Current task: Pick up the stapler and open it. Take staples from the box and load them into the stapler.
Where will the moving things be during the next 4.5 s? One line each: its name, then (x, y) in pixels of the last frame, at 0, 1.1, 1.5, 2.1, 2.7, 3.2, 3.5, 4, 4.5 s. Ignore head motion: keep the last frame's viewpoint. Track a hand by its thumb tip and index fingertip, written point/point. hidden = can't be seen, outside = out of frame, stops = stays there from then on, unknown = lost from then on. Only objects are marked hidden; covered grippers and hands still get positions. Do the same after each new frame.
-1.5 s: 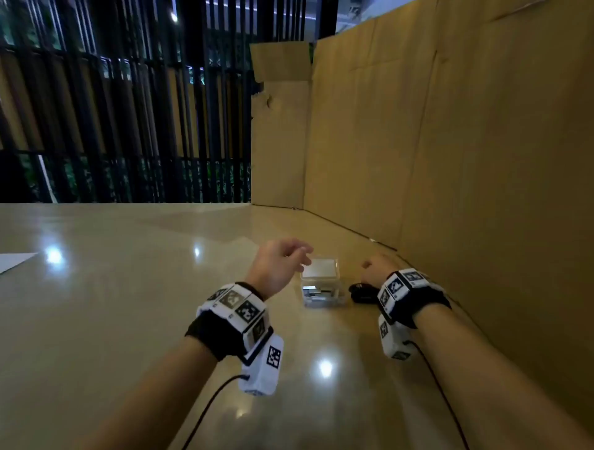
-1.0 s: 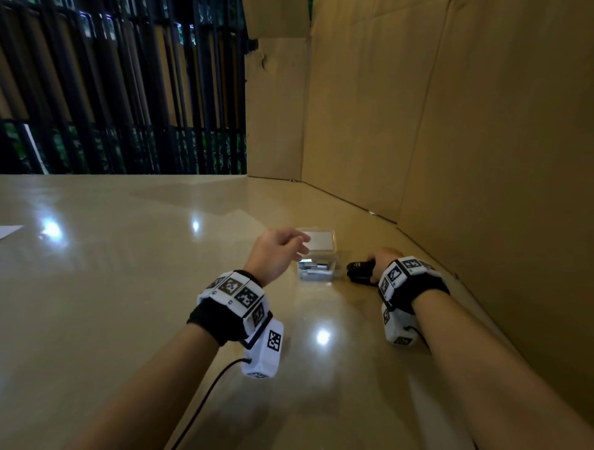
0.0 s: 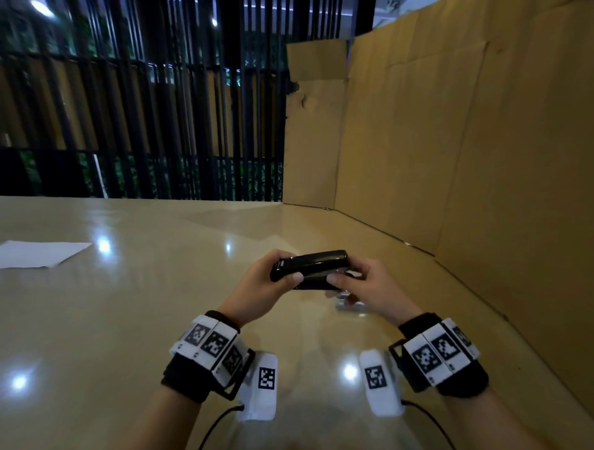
black stapler: (312, 269) (295, 278) (279, 268) (293, 257) (297, 271) (280, 267) (268, 265) (256, 262) (258, 262)
left hand: (306, 275)/(300, 262) (283, 239)/(289, 240) (253, 232)/(244, 224) (244, 240)/(285, 242) (284, 260)/(304, 267) (277, 254)/(285, 262) (267, 254)/(276, 261) (255, 252)/(265, 257) (256, 252)/(266, 258)
right hand: (326, 277)/(321, 262) (318, 275)/(316, 274) (318, 273)/(321, 264) (358, 267)/(353, 253) (346, 275)/(346, 263) (369, 268)/(363, 255) (372, 282)/(372, 286) (373, 284)/(375, 278) (374, 290)/(380, 264)

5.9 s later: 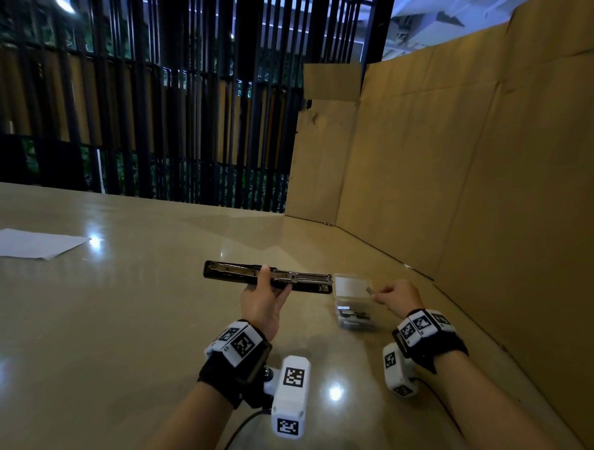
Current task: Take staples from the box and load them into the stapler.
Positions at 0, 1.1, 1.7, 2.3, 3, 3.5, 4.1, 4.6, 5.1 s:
silver staple strip: (373, 292) (328, 268) (312, 280) (309, 277) (317, 283) hidden hidden (322, 276) (324, 270)
right hand: (372, 297)/(375, 298) (327, 272)/(316, 263) (313, 281)/(306, 272) (316, 283)/(315, 287) (306, 291)/(313, 283) (302, 274)/(325, 280) (316, 277)/(326, 286) (316, 270)/(326, 276) (314, 266)/(328, 270)

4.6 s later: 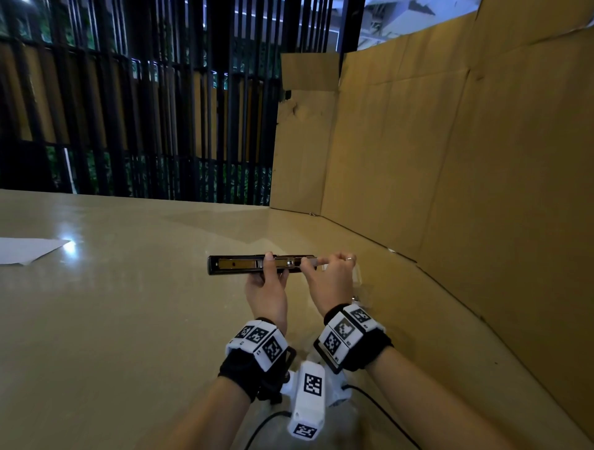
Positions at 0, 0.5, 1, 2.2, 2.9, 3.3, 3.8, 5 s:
black stapler: (267, 264) (264, 262) (261, 260) (254, 258) (247, 264) (245, 267) (251, 269) (253, 270)
silver staple strip: (312, 263) (313, 257) (310, 258) (306, 272) (299, 275) (297, 277) (302, 281) (303, 282)
left hand: (266, 254)/(272, 257) (264, 252)/(271, 254) (259, 251)/(269, 254) (256, 247)/(262, 253) (247, 254)/(254, 259) (245, 257)/(252, 261) (251, 258)/(260, 264) (253, 260)/(260, 265)
right hand: (306, 258)/(315, 263) (304, 254)/(318, 257) (314, 254)/(328, 247) (373, 274)/(359, 279) (345, 294)/(340, 294) (344, 309)/(343, 305) (341, 325)/(335, 326) (325, 323)/(323, 323)

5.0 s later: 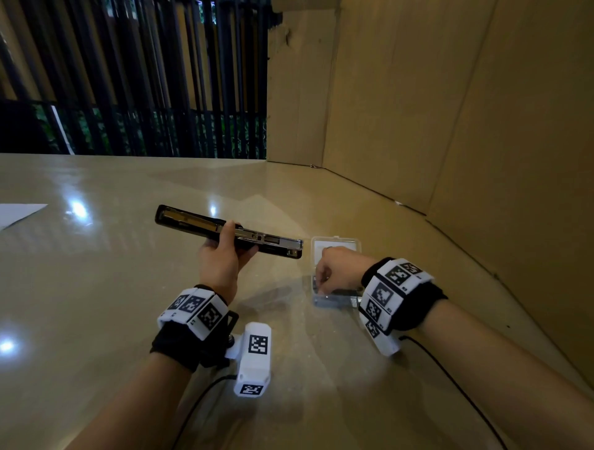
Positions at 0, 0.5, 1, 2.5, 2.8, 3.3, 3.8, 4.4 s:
black stapler: (229, 232) (230, 232) (232, 232) (231, 233) (231, 234) (232, 233) (234, 233) (243, 236)
silver staple strip: (290, 243) (291, 243) (292, 243) (292, 244) (292, 245) (294, 244) (293, 244) (302, 245)
silver staple strip: hidden hidden hidden hidden hidden (321, 286) (326, 264) (315, 224)
left hand: (229, 220)/(238, 226) (229, 221)/(238, 227) (231, 220)/(240, 227) (231, 222)/(239, 227) (232, 221)/(241, 228) (231, 221)/(241, 228) (231, 220)/(241, 226) (240, 223)/(250, 229)
right hand: (316, 287)/(314, 286) (323, 290)/(322, 287) (325, 274)/(329, 269) (347, 265)/(328, 260) (348, 262)/(340, 261) (316, 282)/(328, 290) (325, 260)/(327, 266) (314, 226)/(300, 235)

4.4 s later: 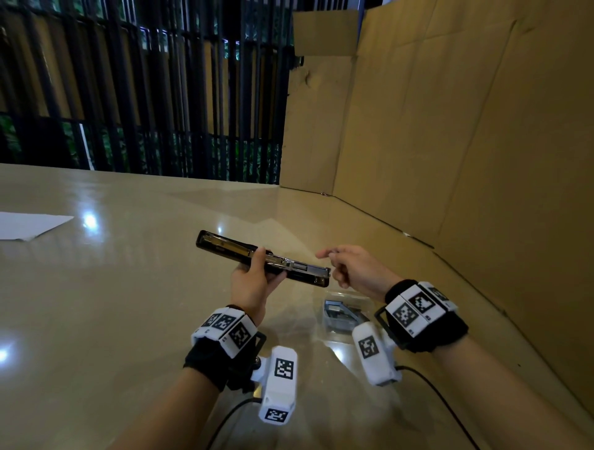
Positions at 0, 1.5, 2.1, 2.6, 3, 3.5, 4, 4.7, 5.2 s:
black stapler: (263, 259) (263, 258) (275, 254) (278, 252) (273, 251) (273, 252) (263, 256) stops
silver staple strip: (331, 251) (309, 260) (317, 258) (321, 258) (317, 258) (319, 262) (353, 261) (362, 299) hidden
left hand: (261, 246)/(270, 252) (262, 243)/(273, 253) (271, 238)/(282, 244) (272, 236)/(284, 243) (270, 236)/(280, 242) (275, 240)/(283, 248) (263, 244)/(272, 252) stops
right hand: (330, 254)/(317, 261) (309, 259)/(305, 251) (326, 232)/(317, 233) (327, 260)/(321, 258) (335, 253)/(330, 250) (320, 261)/(326, 266) (356, 260)/(361, 259) (363, 297)/(357, 298) (357, 297)/(357, 291)

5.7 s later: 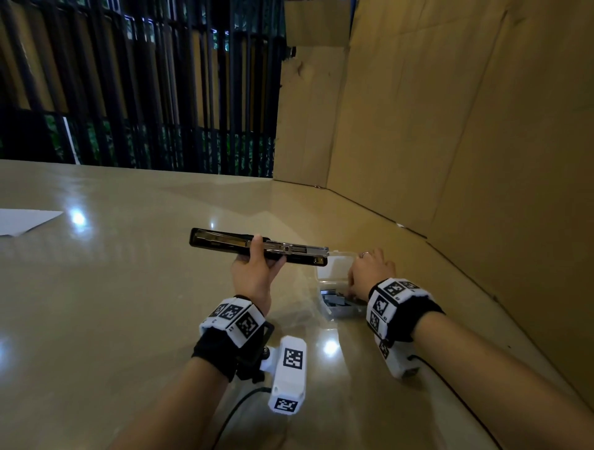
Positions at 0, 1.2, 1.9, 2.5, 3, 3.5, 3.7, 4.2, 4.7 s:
short silver staple strip: hidden hidden hidden (337, 265) (354, 248) (342, 260) (339, 259) (339, 250) (333, 246)
right hand: (348, 287)/(352, 273) (327, 287)/(345, 278) (329, 287)/(345, 279) (334, 269)/(334, 268) (355, 254)/(354, 246) (342, 262)/(339, 265) (343, 263)/(331, 263) (341, 258)/(327, 252) (329, 251)/(320, 240)

